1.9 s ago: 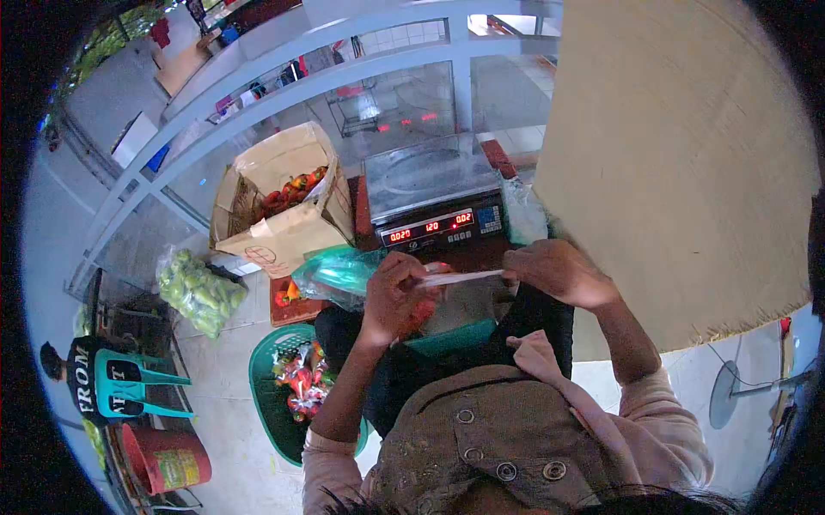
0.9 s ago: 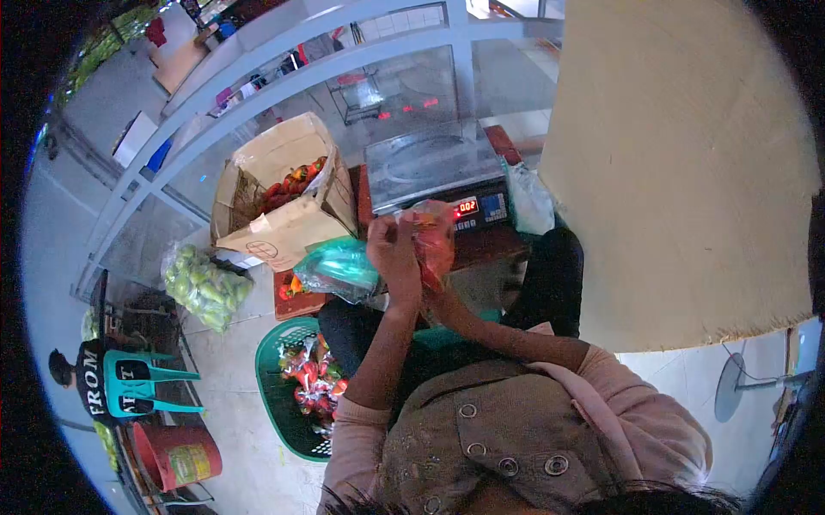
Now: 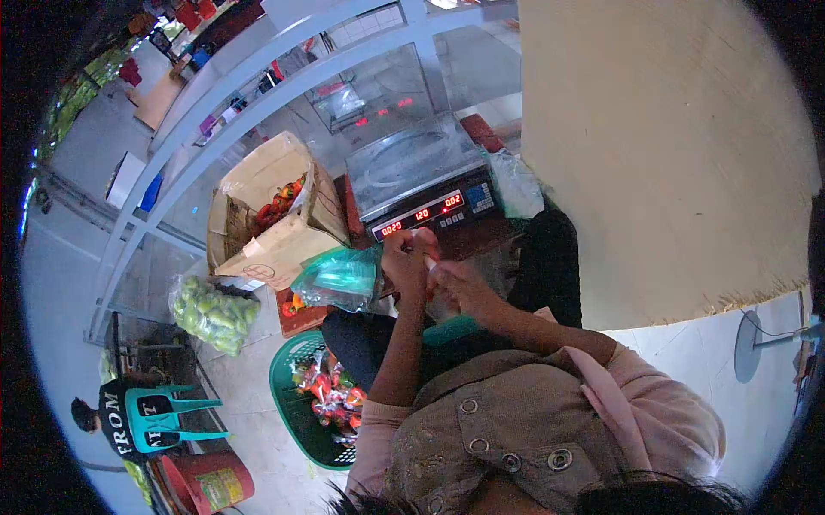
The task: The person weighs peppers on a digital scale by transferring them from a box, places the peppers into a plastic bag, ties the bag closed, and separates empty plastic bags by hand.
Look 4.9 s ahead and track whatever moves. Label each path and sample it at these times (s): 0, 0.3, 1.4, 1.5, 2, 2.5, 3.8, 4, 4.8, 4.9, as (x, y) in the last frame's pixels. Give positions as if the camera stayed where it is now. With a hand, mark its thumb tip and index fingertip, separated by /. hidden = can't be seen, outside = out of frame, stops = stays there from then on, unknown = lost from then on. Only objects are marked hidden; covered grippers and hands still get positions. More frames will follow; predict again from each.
clear bag of red peppers: (427, 250) (459, 281) (440, 261) (448, 253) (450, 224) (448, 262) (458, 219) (448, 245) (460, 228) (451, 231)
left hand: (419, 234)/(413, 239) (444, 261)/(443, 255) (436, 231)/(429, 230) (439, 228)/(433, 227) (421, 207)/(424, 216) (431, 236)/(425, 236) (427, 212)/(420, 215) (436, 229)/(429, 232) (431, 218)/(424, 221) (427, 224)/(420, 228)
right hand: (438, 271)/(435, 282) (471, 217)/(466, 210) (452, 215)/(452, 211) (446, 203)/(444, 196) (435, 236)/(419, 242) (440, 219)/(439, 212) (441, 232)/(430, 234) (448, 230)/(449, 226) (430, 241)/(411, 242) (429, 252)/(412, 252)

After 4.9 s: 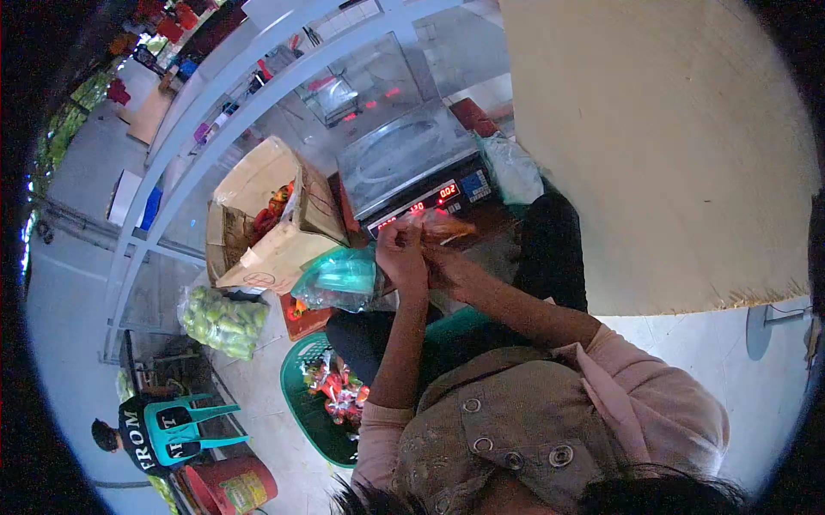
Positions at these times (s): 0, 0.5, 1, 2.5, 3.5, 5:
clear bag of red peppers: (443, 228) (450, 261) (484, 263) (452, 251) (444, 250) (450, 257)
left hand: (417, 222)/(411, 227) (429, 232)/(424, 231) (450, 223)/(449, 221) (426, 231)/(424, 226) stops
right hand: (422, 251)/(405, 252) (438, 220)/(442, 215) (453, 216)/(441, 215) (435, 220)/(432, 217) (440, 234)/(442, 226) (438, 228)/(435, 227)

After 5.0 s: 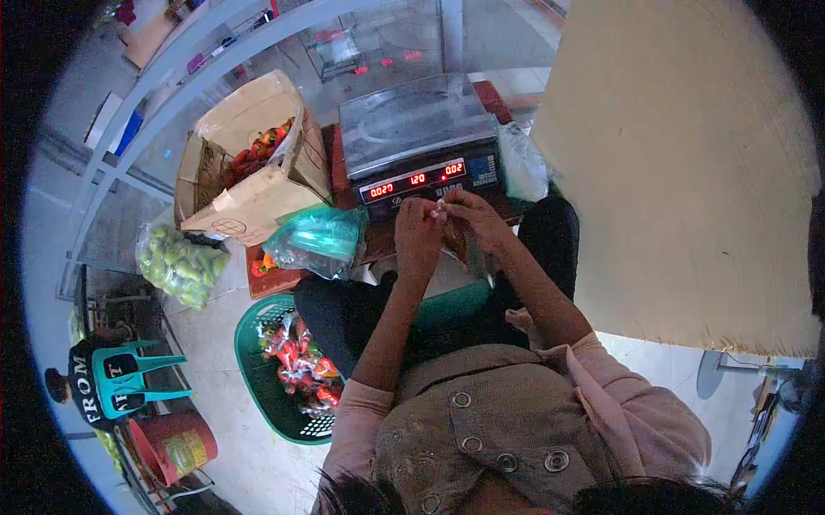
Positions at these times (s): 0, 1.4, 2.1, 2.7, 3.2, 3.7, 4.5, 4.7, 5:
clear bag of red peppers: (454, 241) (457, 265) (460, 277) (443, 269) (445, 264) (443, 233) (405, 263) (363, 283) (268, 353)
left hand: (438, 214)/(433, 208) (445, 228)/(441, 212) (446, 240)/(442, 239) (416, 237)/(427, 244) (393, 225)/(406, 227) (406, 242)/(408, 229) (384, 259)/(398, 249) (330, 284)/(345, 276) (256, 351)/(253, 348)
right hand: (446, 207)/(443, 205) (440, 217)/(448, 218) (452, 222)/(457, 224) (453, 222)/(445, 221) (443, 237)/(425, 237) (430, 240)/(456, 193) (393, 262)/(391, 218) (385, 271)/(372, 235) (413, 258)/(405, 238)

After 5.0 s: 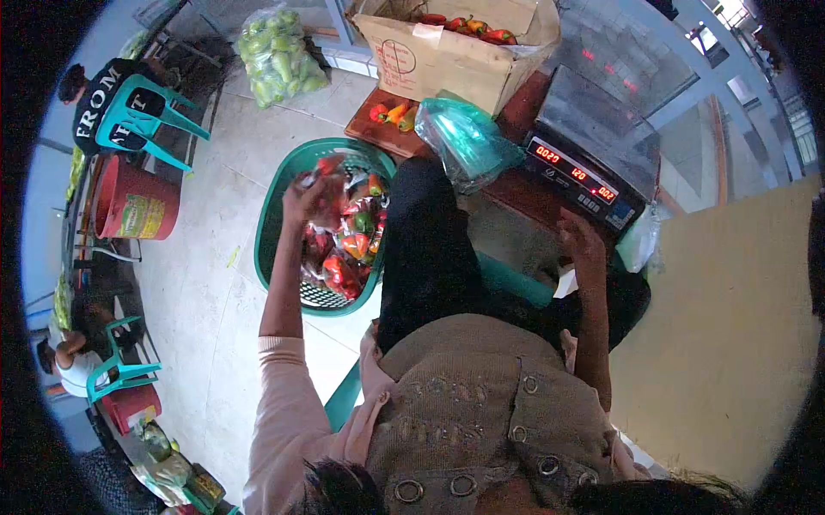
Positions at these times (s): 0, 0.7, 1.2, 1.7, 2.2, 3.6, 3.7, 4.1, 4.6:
clear bag of red peppers: (324, 191) (315, 229) (310, 236) stops
green pack of plastic bags: (464, 142) (464, 142) (462, 134) (467, 133) (467, 134) (479, 148) stops
empty clear plastic bag: hidden hidden hidden hidden hidden (595, 167) (599, 163) (627, 165) (636, 176)
left hand: (323, 180)/(317, 175) (334, 222)/(316, 211) (467, 174)/(462, 160) (474, 174)/(471, 169) (474, 177)/(472, 169) (496, 172)/(483, 138) (511, 203)/(505, 163) (500, 195)/(500, 171) (541, 145)/(527, 122)
right hand: (564, 233)/(566, 212) (535, 237)/(536, 226) (492, 178)/(488, 169) (481, 159)/(480, 146) (479, 162)/(478, 147) (654, 181)/(650, 166) (656, 186)/(651, 169) (695, 206)/(693, 187) (704, 211)/(701, 193)

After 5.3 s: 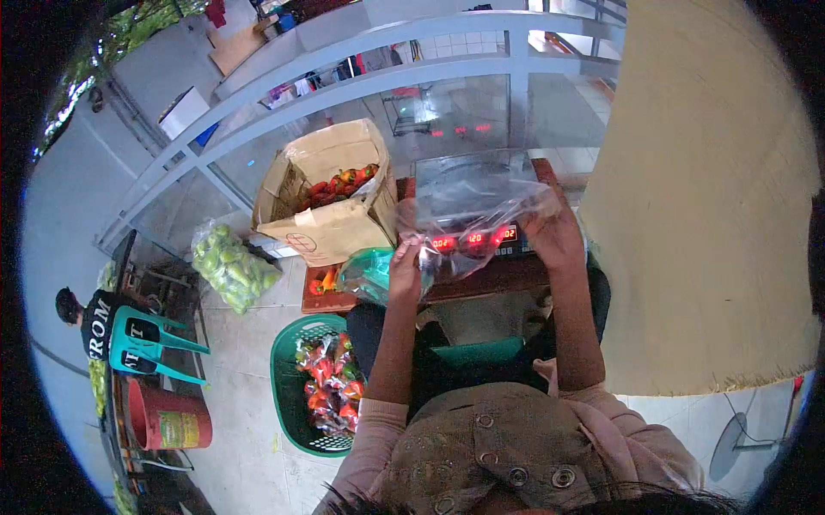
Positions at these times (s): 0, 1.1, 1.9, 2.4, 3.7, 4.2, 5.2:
empty clear plastic bag: (474, 228) (460, 259) (480, 319) (480, 314) (482, 314) (481, 314) (431, 281)
left hand: (414, 240)/(421, 237) (387, 279)/(393, 293) (459, 298)/(458, 292) (455, 291)/(457, 297) (448, 284)/(454, 289) (447, 281)/(448, 298) (379, 251)/(367, 246)
right hand: (558, 188)/(544, 179) (543, 197)/(544, 195) (465, 286)/(469, 277) (490, 287)/(494, 291) (494, 282)/(495, 289) (495, 278)/(502, 292) (467, 236)/(470, 245)

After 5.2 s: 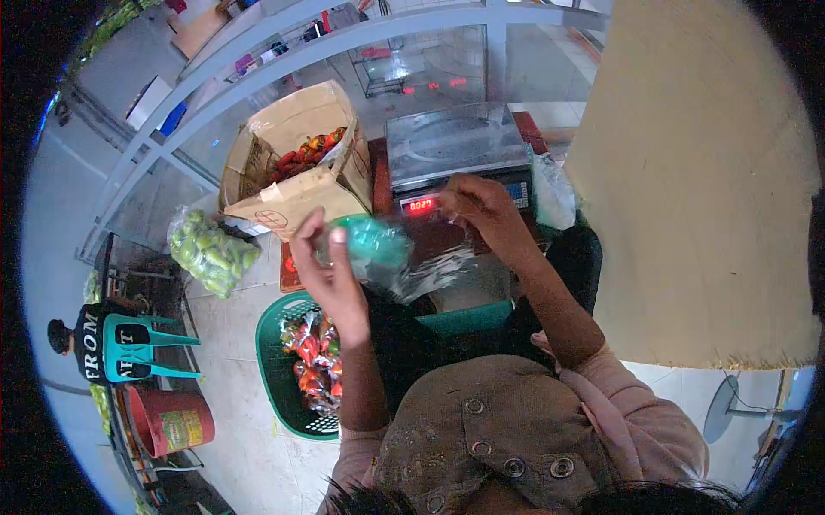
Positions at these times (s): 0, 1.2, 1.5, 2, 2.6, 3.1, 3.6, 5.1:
empty clear plastic bag: (406, 255) (390, 264) (391, 261) (392, 255) (407, 254) (409, 254) (426, 268) (434, 274)
left hand: (343, 226)/(331, 221) (294, 249)/(307, 248) (302, 249)/(313, 250) (319, 251)/(306, 245) (376, 226)/(388, 242) (372, 235)/(384, 252) (392, 238)/(399, 253) (406, 244)/(415, 252)
right hand: (444, 201)/(449, 210) (482, 244)/(481, 238) (483, 231)/(487, 231) (486, 224)/(488, 233) (416, 222)/(410, 214) (406, 225)/(410, 231) (415, 218)/(414, 223) (412, 220)/(417, 230)

